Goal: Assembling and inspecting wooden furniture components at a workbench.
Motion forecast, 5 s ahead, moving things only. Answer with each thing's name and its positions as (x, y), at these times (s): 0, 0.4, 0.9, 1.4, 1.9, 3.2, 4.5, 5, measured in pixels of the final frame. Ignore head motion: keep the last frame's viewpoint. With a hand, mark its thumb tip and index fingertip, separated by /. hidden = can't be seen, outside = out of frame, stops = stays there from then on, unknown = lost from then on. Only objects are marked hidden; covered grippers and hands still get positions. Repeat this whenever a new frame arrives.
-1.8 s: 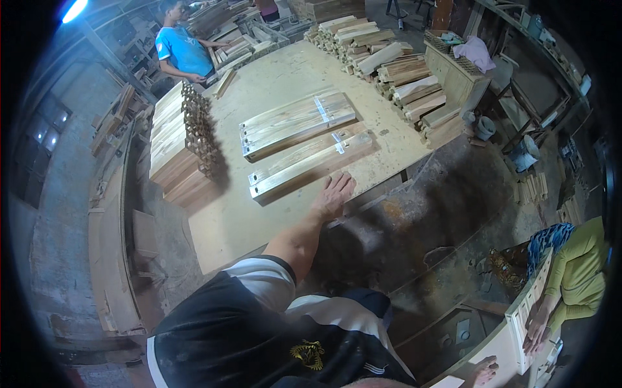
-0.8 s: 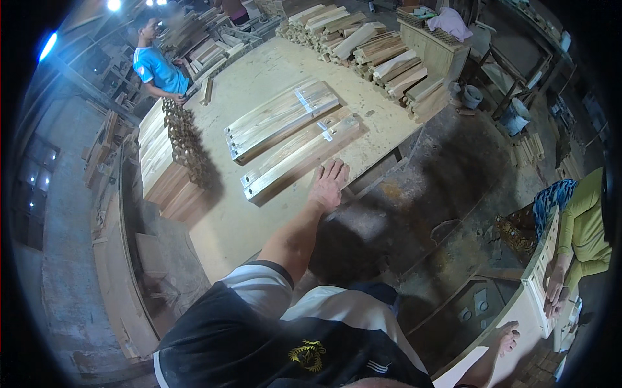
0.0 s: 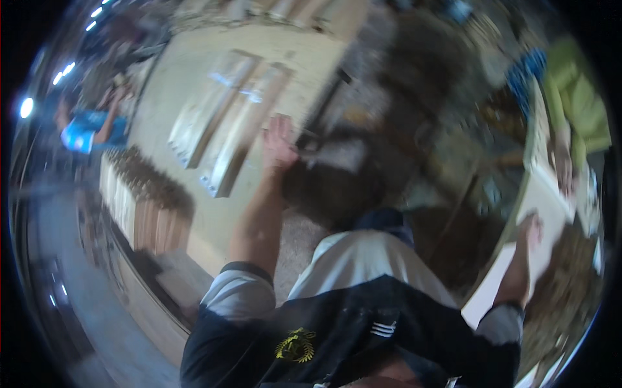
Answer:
right hand: (537, 219)/(542, 215) (542, 218)/(546, 230) (542, 216)/(547, 228) (542, 217)/(546, 229) (543, 216)/(548, 230) (540, 218)/(545, 230) (532, 221)/(543, 230) (539, 215)/(544, 224)

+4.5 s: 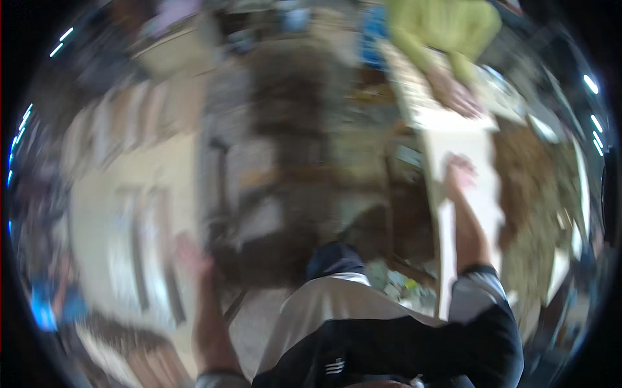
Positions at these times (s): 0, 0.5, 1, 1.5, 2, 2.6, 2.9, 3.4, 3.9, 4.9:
right hand: (445, 161)/(461, 157) (447, 151)/(458, 153) (449, 155)/(458, 150) (451, 152)/(457, 151) (450, 157)/(455, 150) (454, 154)/(457, 149) (451, 156)/(455, 150) (456, 154)/(460, 149) (458, 158)/(463, 152) (448, 156)/(462, 160)

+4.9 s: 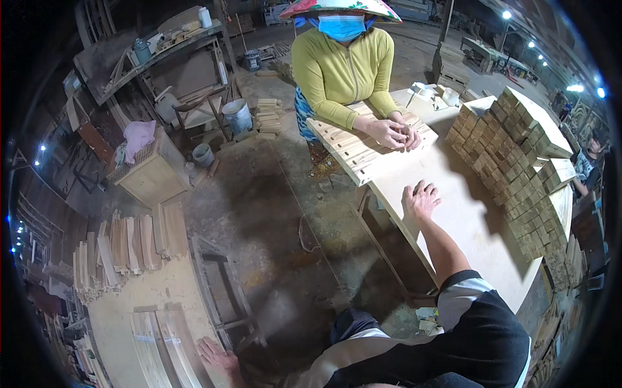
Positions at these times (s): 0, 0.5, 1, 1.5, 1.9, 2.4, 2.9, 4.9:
left hand: (228, 353)/(204, 339) (227, 356)/(203, 342) (227, 356)/(204, 343) (226, 357)/(204, 343) (224, 353)/(203, 341) (225, 352)/(203, 341) (232, 344)/(206, 330) (201, 289)/(179, 284)
right hand: (409, 188)/(424, 182) (412, 187)/(425, 180) (412, 186)/(426, 179) (412, 187)/(427, 180) (413, 182)/(426, 179) (412, 182)/(426, 178) (421, 195)/(433, 185) (421, 204)/(419, 193)

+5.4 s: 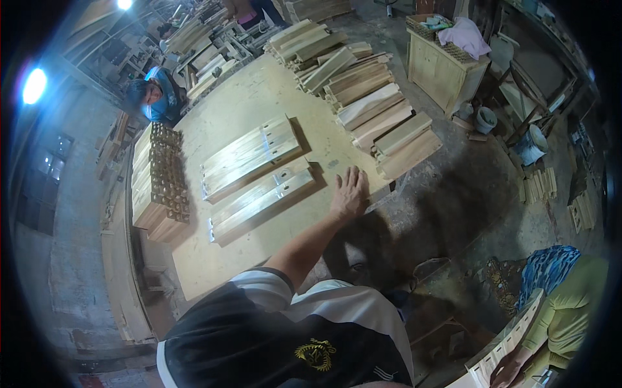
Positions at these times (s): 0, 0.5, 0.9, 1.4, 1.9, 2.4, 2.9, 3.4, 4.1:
left hand: (365, 200)/(359, 172) (373, 201)/(361, 169) (325, 247)/(319, 217) (309, 256)/(306, 221) (303, 249)/(308, 219) stops
right hand: outside outside outside outside (466, 386)/outside stops

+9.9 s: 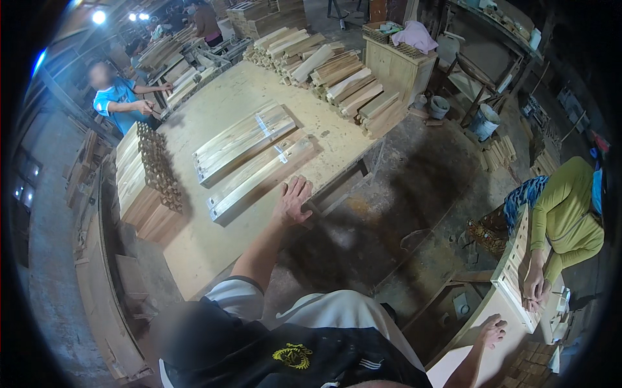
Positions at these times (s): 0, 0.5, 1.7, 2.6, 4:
left hand: (309, 213)/(309, 183) (309, 213)/(309, 183) (312, 211)/(305, 182) (307, 214)/(286, 192) (306, 214)/(284, 192)
right hand: (499, 315)/(504, 323) (500, 315)/(506, 322) (409, 201)/(412, 195) (393, 128)/(388, 136) (389, 124)/(389, 129)

